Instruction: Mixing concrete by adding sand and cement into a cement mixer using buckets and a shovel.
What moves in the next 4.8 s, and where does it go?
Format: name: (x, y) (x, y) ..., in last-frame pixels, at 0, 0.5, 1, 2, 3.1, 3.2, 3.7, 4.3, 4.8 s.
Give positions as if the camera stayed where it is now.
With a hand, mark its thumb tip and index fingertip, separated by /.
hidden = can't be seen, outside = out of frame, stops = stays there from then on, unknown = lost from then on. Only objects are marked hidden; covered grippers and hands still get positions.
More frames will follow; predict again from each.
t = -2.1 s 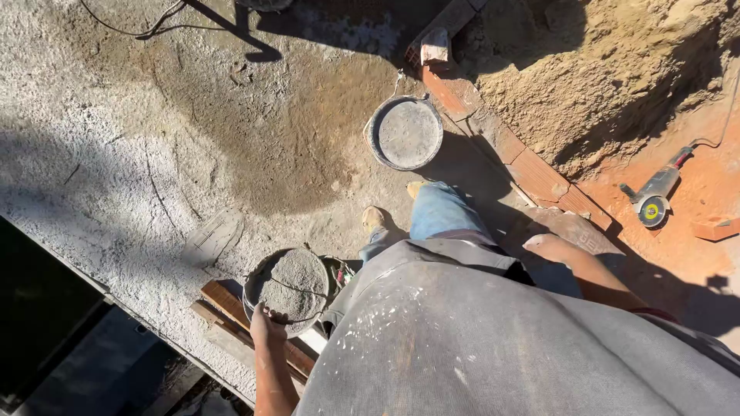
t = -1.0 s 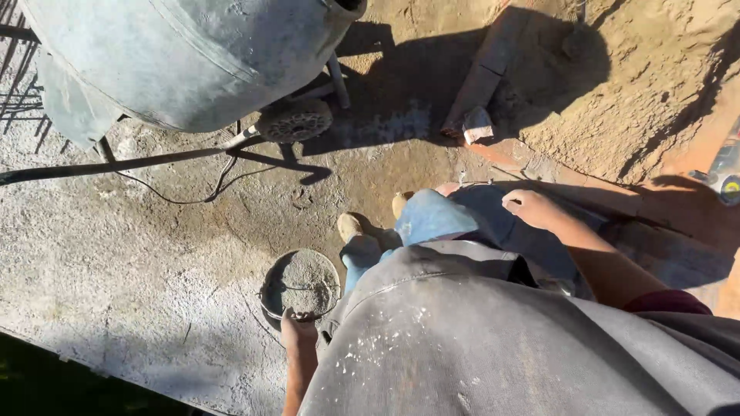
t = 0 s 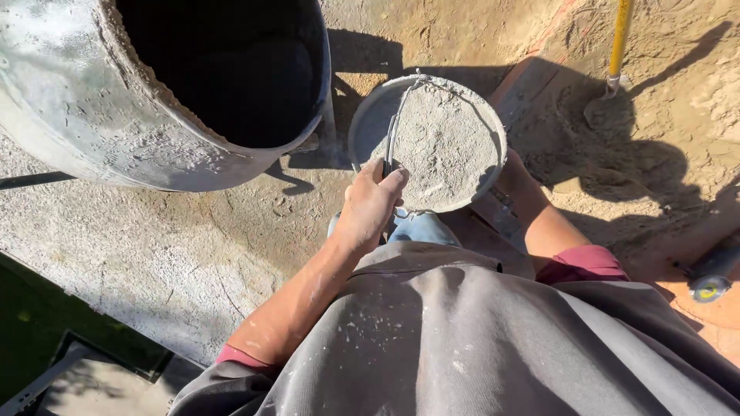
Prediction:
dusty black bucket with wire handle: (428, 143) (284, 50) outside outside outside outside outside outside outside
left hand: (402, 171)/(397, 181) (227, 5)/(236, 31) outside outside outside outside outside outside outside
right hand: (497, 139)/(477, 137) (386, 45)/(373, 51) outside/(326, 21) outside/(405, 17) (400, 12)/(385, 38) (408, 16)/(393, 43) outside/(304, 20) (418, 41)/(406, 48) outside

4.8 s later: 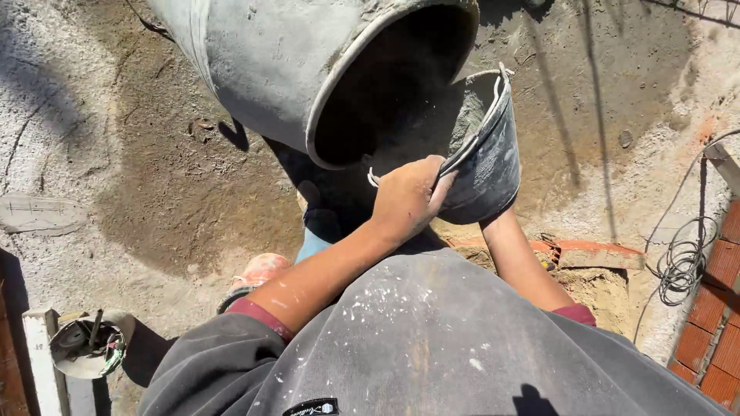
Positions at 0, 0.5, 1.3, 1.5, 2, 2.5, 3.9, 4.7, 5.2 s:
dusty black bucket with wire handle: (460, 148) (447, 141) (405, 126) (439, 165) (441, 195) (137, 338) outside (276, 384) (263, 391)
left hand: (453, 177)/(440, 171) (434, 160)/(409, 164) (376, 182)/(355, 177) (423, 236)/(406, 224) (392, 235)/(367, 219) (138, 361)/(140, 362) outside (264, 379)/(269, 372) (275, 385)/(279, 385)
right hand: (478, 138)/(470, 127) (449, 115)/(440, 99) (456, 114)/(445, 102) (445, 148)/(435, 139) (479, 163)/(444, 157) (283, 186)/(276, 189) outside outside outside/(173, 413)

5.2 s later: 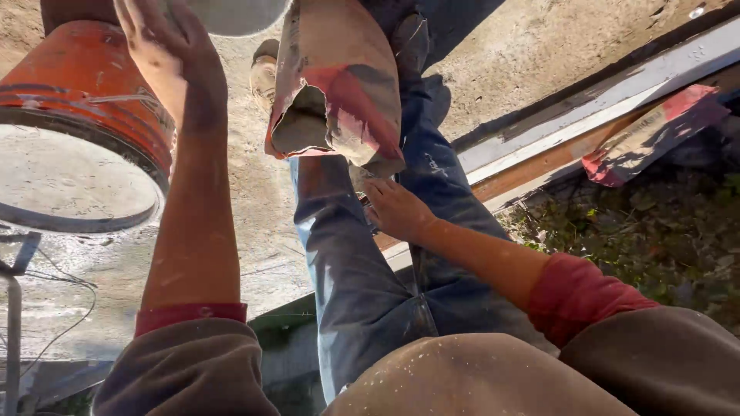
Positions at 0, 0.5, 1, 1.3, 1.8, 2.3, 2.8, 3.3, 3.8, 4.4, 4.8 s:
torn-open red and brown paper cement bag: (338, 90) (355, 98) (365, 94) (366, 83) (379, 99) (335, 177) (294, 134) (346, 103) (382, 97) (400, 105) (381, 95)
left hand: (169, 4)/outside (387, 173)/(386, 154) (394, 172)/(387, 157) (391, 148)/(390, 140) (405, 189)/(403, 193) (355, 297)/(356, 288) (172, 97)/(144, 79) (266, 73)/(298, 69) (287, 59)/(315, 51) (272, 44)/(308, 46) (230, 35)/(270, 16)
right hand: (368, 221)/(368, 199) (420, 170)/(410, 159) (399, 157)/(393, 141) (402, 149)/(403, 133) (424, 182)/(431, 179) (380, 293)/(390, 284) (290, 91)/(287, 68) (276, 27)/outside outside outside outside

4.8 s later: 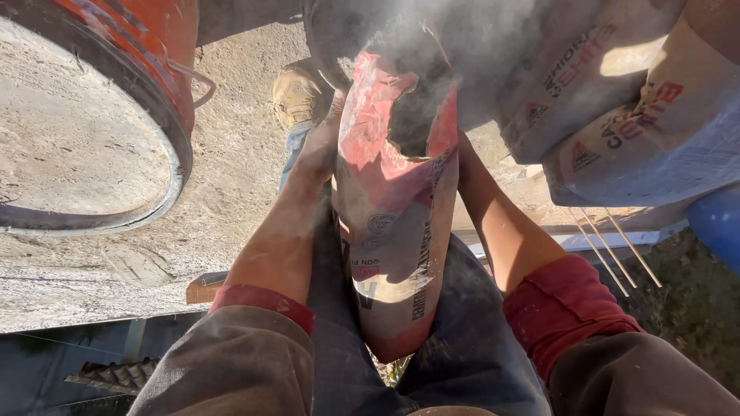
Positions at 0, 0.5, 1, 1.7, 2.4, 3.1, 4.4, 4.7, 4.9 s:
dusty black bucket with wire handle: (382, 29) (382, 29) (382, 29) (409, 45) (434, 115) hidden outside hidden hidden
left hand: (337, 95)/(372, 100) (371, 138)/(384, 135) (356, 184)/(367, 174) (318, 353)/(310, 332) outside/(301, 407) unknown
right hand: (442, 119)/(430, 122) (469, 157)/(447, 144) (454, 202)/(446, 194) (426, 19)/outside (480, 205)/(512, 165) unknown

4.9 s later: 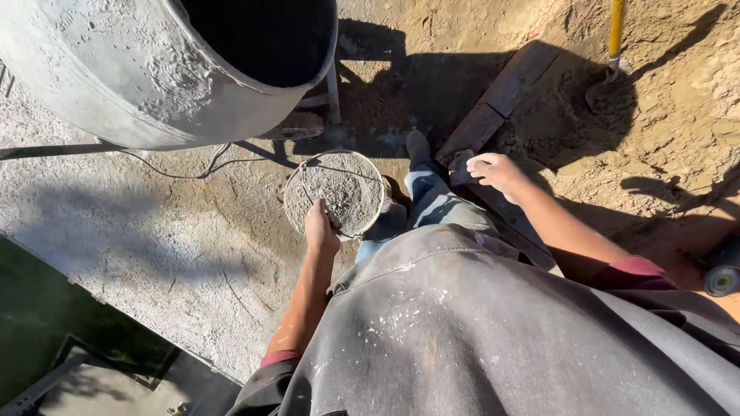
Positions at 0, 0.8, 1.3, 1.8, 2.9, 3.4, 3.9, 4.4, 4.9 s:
dusty black bucket with wire handle: (335, 194) (438, 75) outside outside outside outside outside outside outside
left hand: (322, 202)/(324, 212) (448, 33)/(439, 57) outside outside outside outside outside outside outside
right hand: (474, 165)/(469, 167) (485, 93)/(467, 101) outside outside outside outside outside outside outside

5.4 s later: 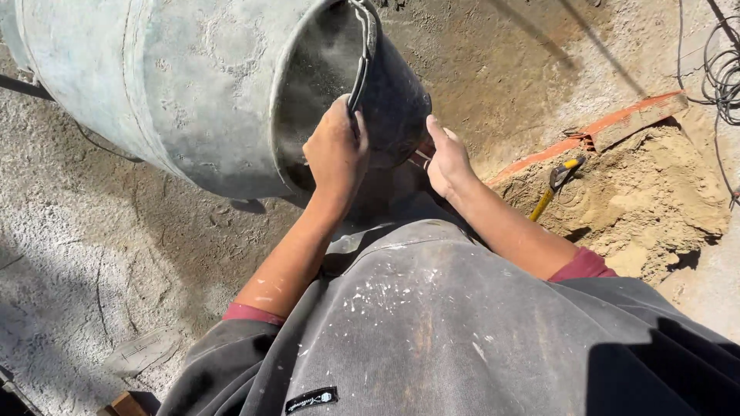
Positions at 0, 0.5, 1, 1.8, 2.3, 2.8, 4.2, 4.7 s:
dusty black bucket with wire handle: (376, 92) (412, 116) (419, 116) (444, 73) (432, 16) outside outside outside
left hand: (359, 113)/(355, 105) (364, 117)/(362, 106) (452, 163)/(455, 144) (433, 41)/(428, 47) outside outside outside outside
right hand: (432, 117)/(415, 123) (454, 131)/(449, 131) (463, 163)/(451, 157) (513, 233)/(510, 240) (537, 201)/(533, 214) (610, 119)/(594, 134) (734, 25)/(705, 29) (590, 12)/(577, 8)

